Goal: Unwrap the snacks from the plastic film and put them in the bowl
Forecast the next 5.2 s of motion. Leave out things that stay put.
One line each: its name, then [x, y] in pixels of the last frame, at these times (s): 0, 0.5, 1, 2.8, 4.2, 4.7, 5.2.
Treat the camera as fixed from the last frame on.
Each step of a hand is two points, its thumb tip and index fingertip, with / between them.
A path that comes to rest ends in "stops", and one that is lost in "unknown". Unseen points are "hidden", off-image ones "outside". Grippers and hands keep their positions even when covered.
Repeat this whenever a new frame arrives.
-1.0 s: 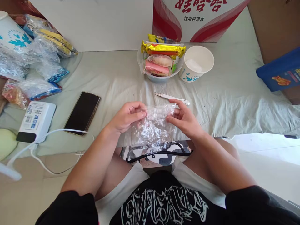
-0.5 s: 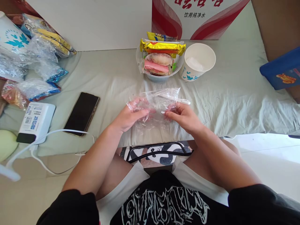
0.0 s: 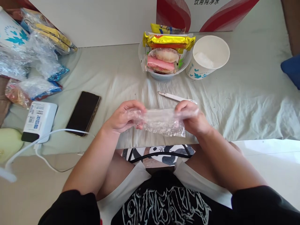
clear plastic film: [162, 122] [160, 101] [166, 111] hidden [266, 74] [280, 84] [267, 65]
white paper cup with teal leaves: [209, 58] [209, 58] [209, 58] [205, 62] [269, 71] [286, 81] [273, 65]
clear bowl filled with snacks: [165, 55] [165, 55] [165, 55] [165, 55] [211, 45] [265, 43] [287, 25]
left hand: [146, 114]/[144, 113] [140, 102]/[137, 97] [169, 117]/[167, 105] [163, 113]/[158, 117] [201, 38]/[196, 36] [262, 27]/[243, 22] [239, 33]/[228, 28]
right hand: [175, 111]/[174, 112] [172, 107]/[177, 101] [165, 117]/[169, 112] [194, 65]/[194, 66] [272, 83]/[264, 84] [288, 96]/[281, 98] [250, 77]/[273, 66]

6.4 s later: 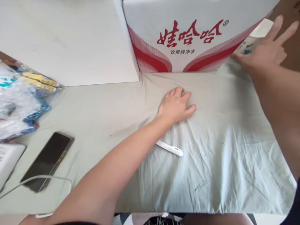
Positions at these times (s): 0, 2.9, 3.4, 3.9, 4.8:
left hand: [193, 104]/[191, 98] [46, 176]/[49, 187] [54, 175]/[60, 184] [58, 171]/[68, 178] [66, 164]/[70, 173]

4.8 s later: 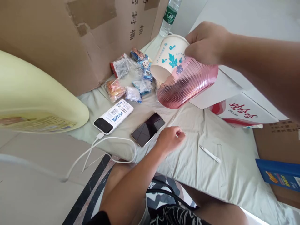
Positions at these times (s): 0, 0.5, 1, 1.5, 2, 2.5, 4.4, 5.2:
white paper cup with teal leaves: [170, 58] [172, 67] [214, 63] [240, 128] [226, 148] [191, 130] [202, 122] [202, 122]
pink ribbed plastic bowl: [188, 81] [197, 91] [220, 99] [218, 134] [229, 142] stops
film-wrapped yellow snack packs: hidden hidden [176, 104] [182, 103] stops
left hand: [182, 135]/[182, 140] [182, 133]/[182, 140] [177, 128]/[178, 130] [182, 132]/[181, 135] [204, 141]/[194, 132] [187, 140]/[186, 124] [184, 138]/[185, 136] [158, 119]/[144, 106]
right hand: [190, 53]/[186, 60] [192, 59]/[192, 66] [239, 70]/[235, 75] [247, 145]/[253, 150] [246, 167]/[246, 168] [208, 155]/[206, 150] unknown

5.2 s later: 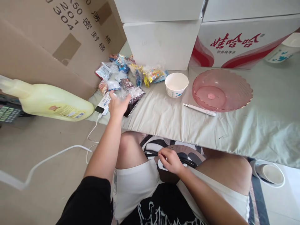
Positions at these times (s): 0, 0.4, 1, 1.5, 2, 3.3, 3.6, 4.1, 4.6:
white utility knife: [200, 110] [200, 110] [200, 110] [195, 107] [193, 112] [196, 110] [198, 108] [183, 105] [180, 108]
dark brown snack bars: [136, 94] [141, 92] [158, 88] [168, 97] [174, 102] [174, 101] [169, 98] [175, 100] [163, 92]
clear plastic film: [129, 95] [139, 91] [157, 88] [167, 98] [174, 103] [180, 105] [170, 98] [175, 101] [165, 92]
left hand: [129, 95]/[115, 90] [146, 96]/[142, 87] [165, 91]/[155, 81] [172, 100]/[166, 91] [174, 107]/[175, 98] [178, 104]/[174, 93] [169, 98]/[165, 92] [176, 108]/[171, 93] [166, 96]/[155, 86]
right hand: [159, 153]/[159, 158] [173, 135]/[173, 141] [222, 108]/[226, 107] [199, 106]/[198, 102] [194, 112]/[192, 110] [184, 109]/[189, 110] [196, 108]/[193, 105] [183, 107]/[182, 107] [182, 111]/[180, 109]

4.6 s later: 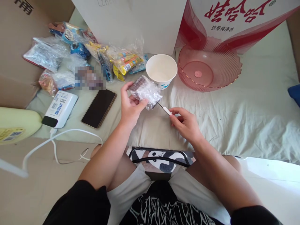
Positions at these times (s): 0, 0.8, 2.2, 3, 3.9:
white utility knife: [168, 112] [196, 108] stops
dark brown snack bars: [144, 92] [169, 113] [169, 122] [169, 123] [167, 125]
clear plastic film: [147, 92] [163, 111] [164, 126] [164, 129] [155, 131]
left hand: [149, 100]/[132, 83] [153, 107]/[150, 100] [149, 131]/[148, 137] [154, 104]/[150, 110] [152, 108]/[148, 111]
right hand: [170, 116]/[167, 112] [173, 118]/[172, 103] [185, 136]/[183, 137] [172, 155]/[164, 154] [159, 137]/[163, 115]

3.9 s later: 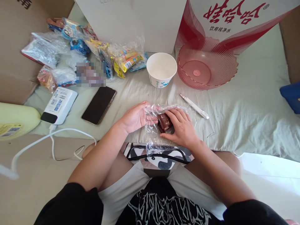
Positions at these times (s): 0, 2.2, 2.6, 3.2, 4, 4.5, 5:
dark brown snack bars: [165, 122] [197, 75] stops
clear plastic film: [155, 127] [154, 90] [164, 101] [180, 118] [164, 112] [163, 115] [163, 115]
right hand: [158, 133]/[163, 112] [188, 93]/[192, 85] [176, 120]/[175, 110] [209, 97]/[204, 105] [199, 95]/[201, 108] [197, 100]/[198, 109] [210, 100]/[208, 104]

